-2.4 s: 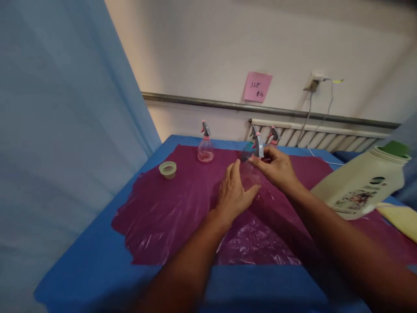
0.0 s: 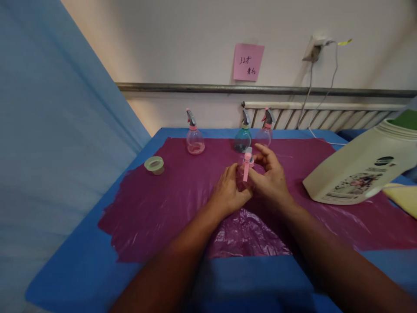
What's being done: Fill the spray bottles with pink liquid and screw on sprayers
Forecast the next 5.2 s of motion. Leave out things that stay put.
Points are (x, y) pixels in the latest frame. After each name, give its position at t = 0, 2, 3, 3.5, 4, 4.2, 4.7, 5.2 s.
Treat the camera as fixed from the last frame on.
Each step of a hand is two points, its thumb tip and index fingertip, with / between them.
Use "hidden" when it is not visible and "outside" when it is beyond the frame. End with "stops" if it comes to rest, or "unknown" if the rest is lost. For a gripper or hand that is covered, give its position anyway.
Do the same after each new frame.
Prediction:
pink and gray sprayer head: (248, 161) (166, 219) (163, 209) stops
white detergent jug with green spout: (365, 167) (365, 167) (365, 167) (347, 166) (338, 156) (333, 151) (313, 154) (309, 154)
left hand: (252, 187)/(246, 169) (250, 190)/(242, 167) (248, 186)/(237, 161) stops
right hand: (244, 168)/(255, 146) (167, 213)/(159, 215) (394, 171)/outside (365, 167)/(361, 168) unknown

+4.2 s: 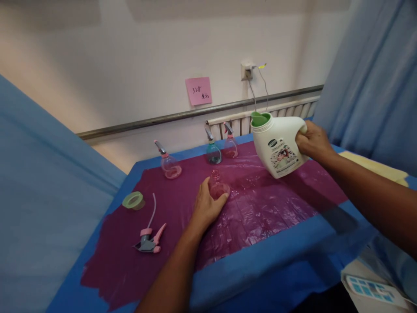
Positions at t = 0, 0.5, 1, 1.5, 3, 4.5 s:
clear pink spray bottle: (218, 187) (219, 187) (218, 187) (218, 186) (199, 174) (198, 174)
white detergent jug with green spout: (279, 146) (267, 152) (264, 153) (260, 155) (254, 162) (252, 165)
left hand: (225, 193)/(211, 177) (226, 195)/(212, 178) (227, 195)/(212, 177) (227, 194)/(215, 178) (201, 188)/(197, 162) (193, 189)/(200, 163)
right hand: (295, 134)/(295, 135) (280, 139)/(281, 139) (269, 137)/(271, 135) (264, 138)/(267, 137) (258, 141)/(259, 141) (250, 146)/(248, 145)

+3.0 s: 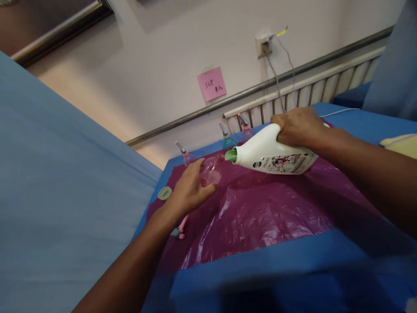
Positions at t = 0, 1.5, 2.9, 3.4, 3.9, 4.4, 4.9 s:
left hand: (212, 185)/(208, 159) (204, 187)/(210, 161) (203, 187)/(209, 158) (202, 186)/(206, 163) stops
right hand: (275, 131)/(277, 130) (265, 138)/(263, 136) (263, 140)/(261, 137) stops

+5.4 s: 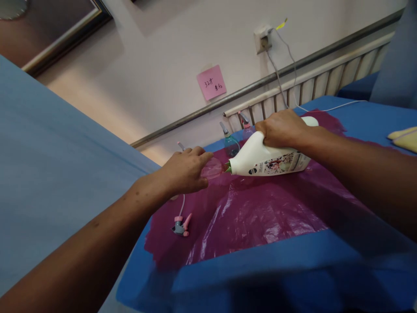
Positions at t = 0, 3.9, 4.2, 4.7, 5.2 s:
clear pink spray bottle: (212, 169) (232, 187) (233, 181) stops
pink and gray sprayer head: (180, 227) (173, 170) (198, 136) (218, 150) (230, 164)
white detergent jug with green spout: (270, 156) (267, 163) stops
left hand: (204, 180)/(213, 158) (240, 190)/(230, 175) stops
right hand: (262, 138)/(258, 135) (168, 184)/(169, 176) (198, 152)/(210, 142) (211, 164)/(222, 157) (222, 175)/(223, 168)

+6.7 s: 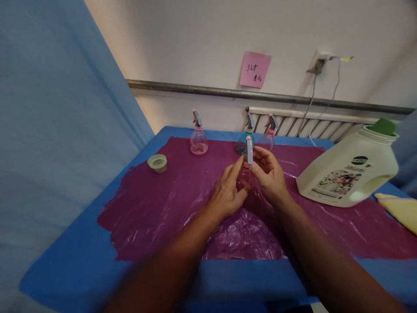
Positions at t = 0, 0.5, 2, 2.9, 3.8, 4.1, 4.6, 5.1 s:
clear pink spray bottle: (246, 180) (246, 180) (239, 175) (225, 143) stops
pink and gray sprayer head: (249, 150) (246, 152) (238, 148) (226, 122) stops
clear pink spray bottle: (199, 143) (199, 143) (199, 143) (199, 143) (233, 156) (246, 175) (244, 180) (244, 179)
pink and gray sprayer head: (197, 118) (197, 118) (197, 118) (197, 118) (228, 139) (243, 149) (250, 156) (253, 164)
left hand: (247, 188)/(243, 156) (247, 188)/(244, 158) (239, 181)/(227, 154) (239, 188)/(235, 173) (234, 172)/(221, 154) (252, 188)/(238, 162) (250, 189)/(245, 169) (250, 189)/(246, 165)
right hand: (247, 163)/(252, 150) (246, 166)/(253, 148) (230, 160)/(239, 156) (221, 125)/(227, 111) unknown

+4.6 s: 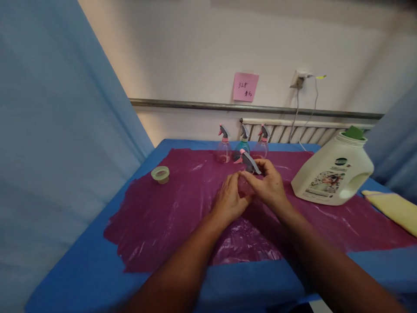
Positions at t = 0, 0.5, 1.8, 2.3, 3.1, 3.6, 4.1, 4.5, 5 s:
pink and gray sprayer head: (249, 162) (252, 169) (190, 205) (166, 225) (172, 218) stops
white detergent jug with green spout: (334, 171) (334, 171) (334, 171) (334, 171) (327, 169) (328, 167) (308, 167) (300, 167) (295, 168)
right hand: (243, 171)/(250, 163) (247, 173)/(254, 153) (199, 198)/(183, 199) (174, 215)/(161, 218) (345, 172)/(355, 160) (351, 162)/(349, 162) (326, 157)/(322, 157) (318, 153)/(313, 152) (310, 151)/(307, 151)

